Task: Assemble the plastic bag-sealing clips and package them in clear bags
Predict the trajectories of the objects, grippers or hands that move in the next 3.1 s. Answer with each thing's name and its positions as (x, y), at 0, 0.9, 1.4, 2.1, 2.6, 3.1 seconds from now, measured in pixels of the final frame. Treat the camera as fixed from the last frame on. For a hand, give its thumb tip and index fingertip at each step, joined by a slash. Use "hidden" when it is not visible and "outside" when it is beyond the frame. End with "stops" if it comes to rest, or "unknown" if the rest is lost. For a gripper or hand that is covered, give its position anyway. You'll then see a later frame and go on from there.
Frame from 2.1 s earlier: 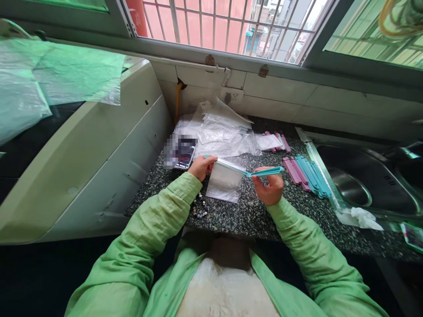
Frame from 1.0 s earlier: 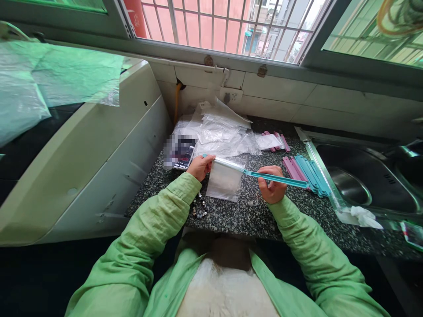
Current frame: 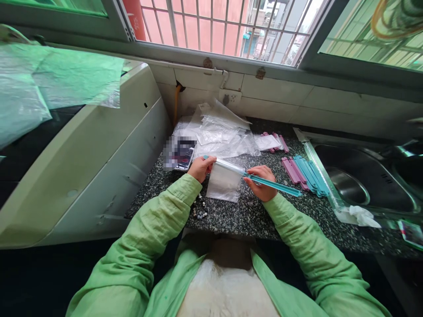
teal sealing clip: (251, 177) (250, 174) (256, 170) (280, 159) (277, 161) (275, 161)
clear plastic bag: (225, 181) (228, 184) (232, 187) (224, 126) (222, 122) (219, 118)
left hand: (219, 157)/(210, 165) (225, 163)/(218, 168) (233, 171)/(227, 170) (223, 113)/(221, 117) unknown
right hand: (245, 177)/(247, 173) (247, 175)/(248, 174) (252, 169)/(254, 169) (276, 158)/(276, 158) (272, 159)/(274, 159) (271, 158)/(271, 158)

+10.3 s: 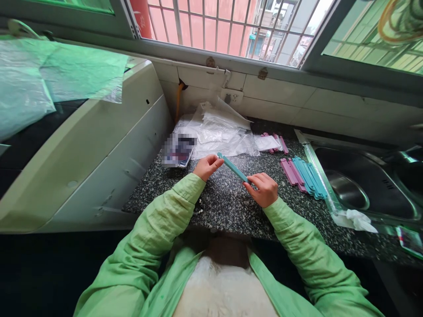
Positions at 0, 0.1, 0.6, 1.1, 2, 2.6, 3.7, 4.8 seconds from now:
teal sealing clip: (234, 168) (233, 168) (232, 172) (229, 171) (230, 171) (229, 171) (277, 170) (299, 171)
left hand: (226, 160)/(216, 165) (226, 161)/(218, 166) (225, 160)/(217, 166) (226, 161)/(218, 165) (228, 162)/(219, 166) (224, 159)/(218, 164) (270, 155)/(264, 155) (294, 157)/(290, 156)
right hand: (244, 181)/(246, 180) (244, 181)/(245, 181) (241, 184)/(244, 182) (239, 183)/(239, 183) (240, 182)/(241, 185) (240, 183)/(240, 180) (283, 183)/(284, 180) (308, 183)/(308, 181)

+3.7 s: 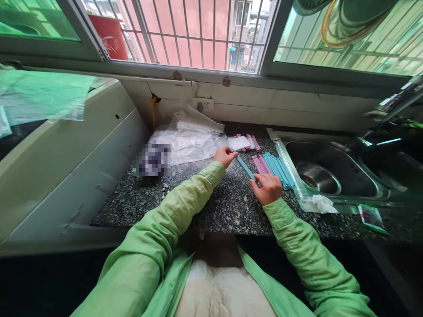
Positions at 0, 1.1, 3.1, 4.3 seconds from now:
teal sealing clip: (245, 166) (270, 166) hidden hidden
left hand: (238, 153)/(232, 154) (265, 153)/(262, 153) (258, 138)/(251, 134) (259, 132)/(254, 129)
right hand: (251, 178)/(253, 175) (277, 175)/(278, 173) (262, 159)/(266, 155) (260, 143)/(261, 146)

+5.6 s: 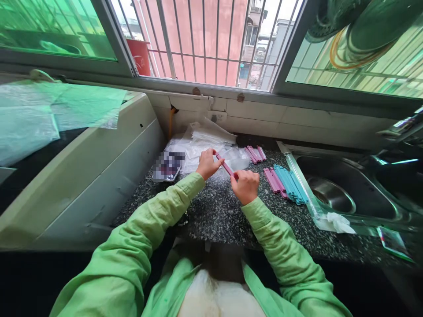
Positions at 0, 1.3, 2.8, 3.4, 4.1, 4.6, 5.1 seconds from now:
pink sealing clip: (225, 166) (214, 179) (217, 183) stops
small clear plastic bag: (237, 161) (224, 173) (223, 174) stops
left hand: (222, 160)/(218, 155) (209, 171)/(202, 172) (212, 169)/(209, 180) stops
right hand: (232, 176)/(234, 176) (224, 187)/(225, 186) (218, 187)/(220, 187) stops

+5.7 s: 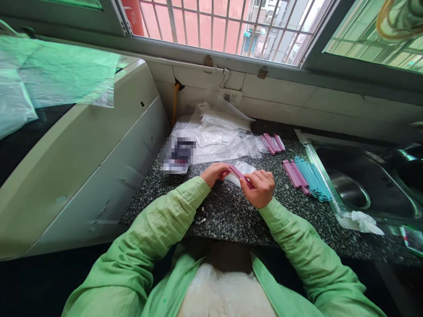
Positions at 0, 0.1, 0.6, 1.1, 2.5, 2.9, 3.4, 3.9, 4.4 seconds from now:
pink sealing clip: (239, 174) (238, 174) (238, 174) (236, 171) (245, 174) (245, 173) (247, 172) stops
left hand: (232, 166)/(227, 173) (232, 171)/(229, 175) (234, 172)/(233, 174) (229, 167)/(228, 170) (223, 161)/(221, 164) (224, 160)/(219, 162) (224, 158)/(218, 161) (226, 160)/(218, 162) (228, 160)/(224, 163)
right hand: (241, 178)/(243, 179) (240, 178)/(243, 179) (239, 178)/(243, 179) (240, 177)/(242, 176) (246, 174)/(248, 175) (246, 173)/(248, 172) stops

